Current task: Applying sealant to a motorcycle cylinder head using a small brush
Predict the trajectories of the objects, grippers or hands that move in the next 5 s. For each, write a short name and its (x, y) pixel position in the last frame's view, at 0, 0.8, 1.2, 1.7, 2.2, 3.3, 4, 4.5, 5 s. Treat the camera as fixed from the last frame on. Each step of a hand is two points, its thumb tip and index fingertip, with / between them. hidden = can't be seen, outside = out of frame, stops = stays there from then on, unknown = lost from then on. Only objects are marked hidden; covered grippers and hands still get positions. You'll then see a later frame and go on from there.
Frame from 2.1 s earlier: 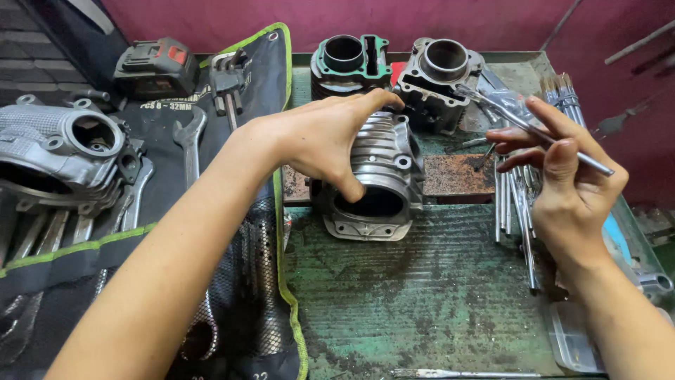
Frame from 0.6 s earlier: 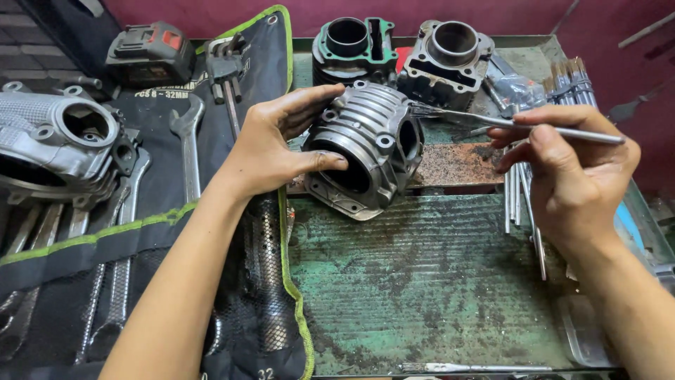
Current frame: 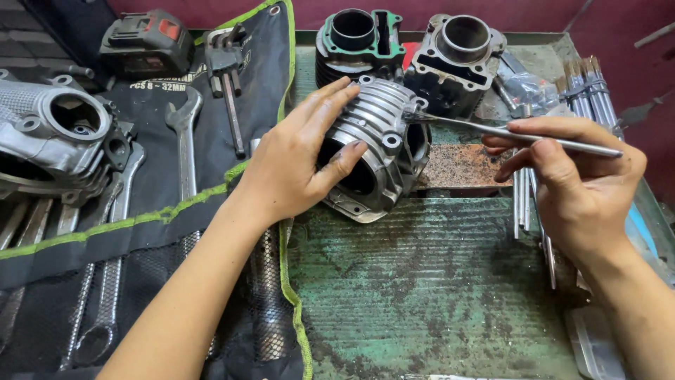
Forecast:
small silver-handled brush: (514, 134) (516, 141) (525, 155) (535, 155) (544, 134) (534, 157) (546, 139) (531, 142) (526, 132)
right hand: (533, 139)/(516, 131) (535, 143)/(520, 140) (541, 151)/(521, 149) (564, 152)/(532, 151) (568, 114)/(542, 129) (551, 139)/(527, 148) (581, 141)/(547, 134) (549, 143)/(532, 134) (541, 132)/(523, 124)

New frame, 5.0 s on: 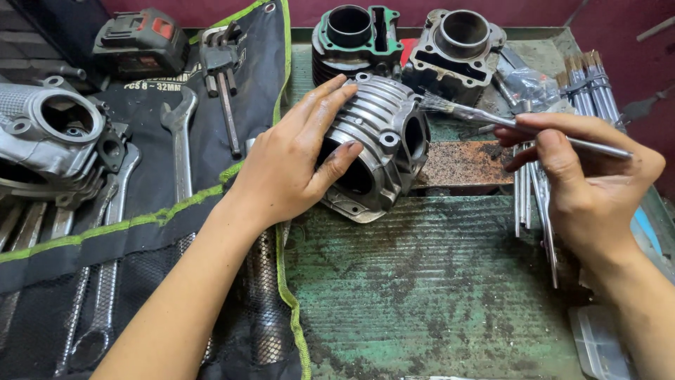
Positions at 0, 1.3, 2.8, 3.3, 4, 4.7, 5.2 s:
small silver-handled brush: (525, 128) (530, 161) (504, 169) (496, 186) (530, 188) (534, 193) (512, 202)
right hand: (541, 127)/(523, 120) (556, 169)/(521, 156) (506, 179)/(491, 157) (494, 195)/(482, 178) (536, 194)/(512, 182) (523, 198)/(500, 183) (517, 207)/(490, 193)

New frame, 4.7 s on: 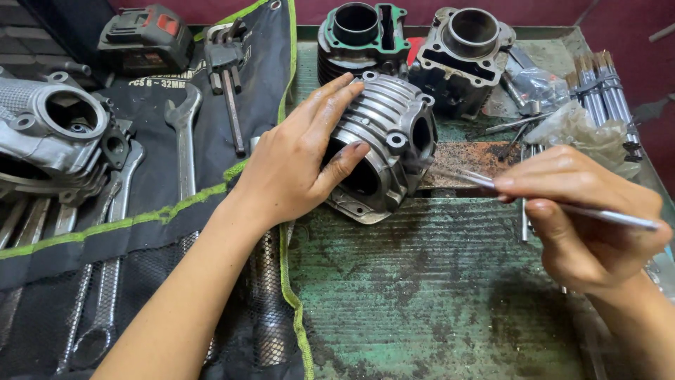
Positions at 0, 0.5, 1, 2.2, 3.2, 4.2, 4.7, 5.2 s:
small silver-handled brush: (543, 196) (519, 205) (493, 221) (479, 233) (466, 240) (539, 180) (522, 189) (526, 202)
right hand: (532, 202)/(507, 186) (525, 210)/(497, 195) (492, 229)/(469, 216) (472, 246)/(453, 226) (454, 248)/(436, 238) (559, 180)/(532, 178) (521, 192)/(503, 181) (516, 200)/(498, 194)

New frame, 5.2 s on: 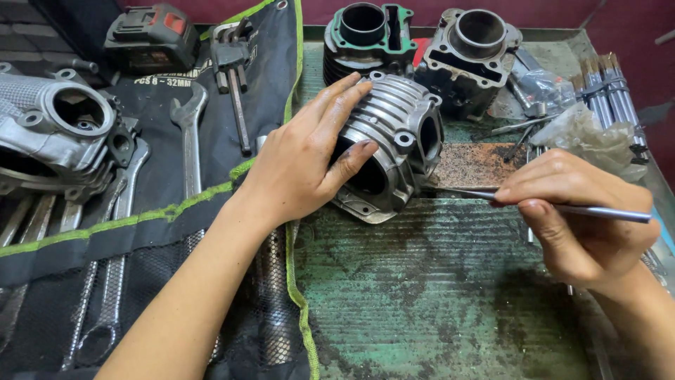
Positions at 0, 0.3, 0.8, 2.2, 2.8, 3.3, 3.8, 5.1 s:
small silver-handled brush: (536, 203) (535, 174) (535, 150) (534, 149) (543, 152) (536, 151) (545, 140) (541, 155)
right hand: (526, 200)/(507, 195) (538, 183)/(523, 168) (531, 155)/(524, 143) (536, 157)/(519, 138) (554, 166)/(528, 140) (541, 163)/(522, 139) (549, 148)/(535, 126) (539, 146)/(515, 142)

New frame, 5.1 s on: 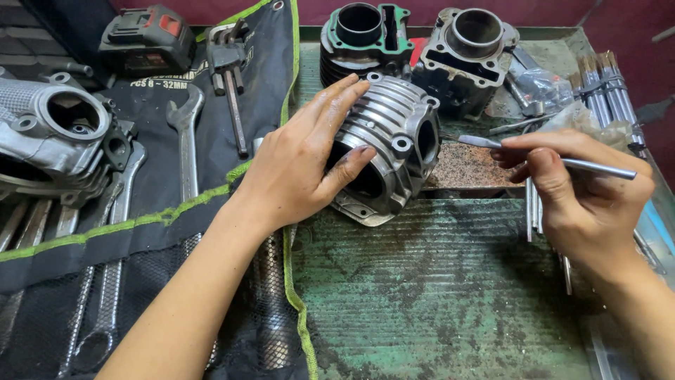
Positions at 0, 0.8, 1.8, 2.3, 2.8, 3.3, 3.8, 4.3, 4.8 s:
silver finned cylinder head: (380, 147) (378, 147) (382, 143) (393, 145) (393, 157) (387, 161) (403, 150) (399, 148) (396, 159)
small silver-handled brush: (538, 154) (515, 184) (552, 162) (557, 166) (570, 137) (572, 146) (578, 137) (603, 125) (500, 131)
left hand: (369, 151)/(365, 87) (371, 154)/(365, 84) (414, 198)/(324, 94) (422, 209)/(354, 112) (383, 213)/(355, 93) (364, 194)/(384, 95) (396, 155)/(373, 82) (392, 159)/(379, 63) (392, 207)/(335, 113)
right hand: (536, 145)/(512, 142) (523, 196)/(503, 172) (564, 173)/(538, 149) (574, 182)/(548, 144) (614, 168)/(594, 124) (612, 172)/(588, 132) (630, 169)/(603, 127) (629, 139)/(602, 100) (466, 165)/(462, 146)

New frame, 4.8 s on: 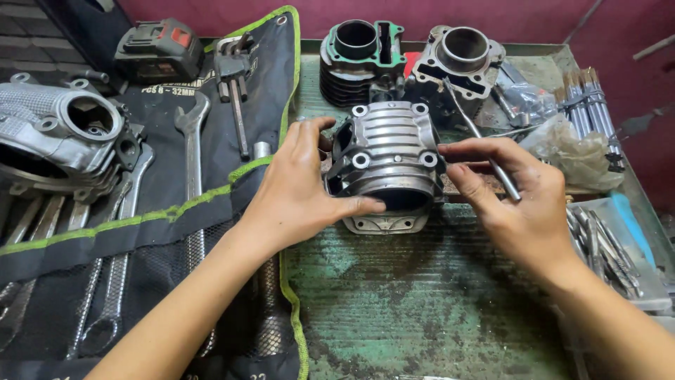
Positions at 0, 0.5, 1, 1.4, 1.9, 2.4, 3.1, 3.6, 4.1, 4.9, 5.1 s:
silver finned cylinder head: (386, 164) (387, 164) (395, 104) (398, 103) (398, 105) (392, 107) (399, 113) (398, 111) (406, 117) (401, 115) (401, 115)
small silver-handled brush: (480, 139) (467, 117) (481, 77) (479, 79) (550, 96) (513, 163) (539, 156) (538, 152) (526, 154) (575, 119) (577, 122)
left hand: (382, 208)/(331, 120) (392, 197)/(354, 145) (404, 169)/(361, 109) (396, 129)/(349, 102) (403, 143)/(377, 60) (410, 168)/(371, 68) (402, 176)/(389, 83) (403, 174)/(389, 83) (402, 188)/(399, 92) (400, 185)/(389, 86) (405, 188)/(390, 86)
right hand: (450, 169)/(447, 153) (425, 139)/(437, 128) (440, 106)/(455, 100) (440, 112)/(451, 104) (544, 117)/(535, 79) (520, 176)/(505, 149) (554, 157)/(535, 146) (552, 160)/(539, 141) (537, 160)/(524, 143) (598, 123)/(581, 112) (597, 118)/(577, 116)

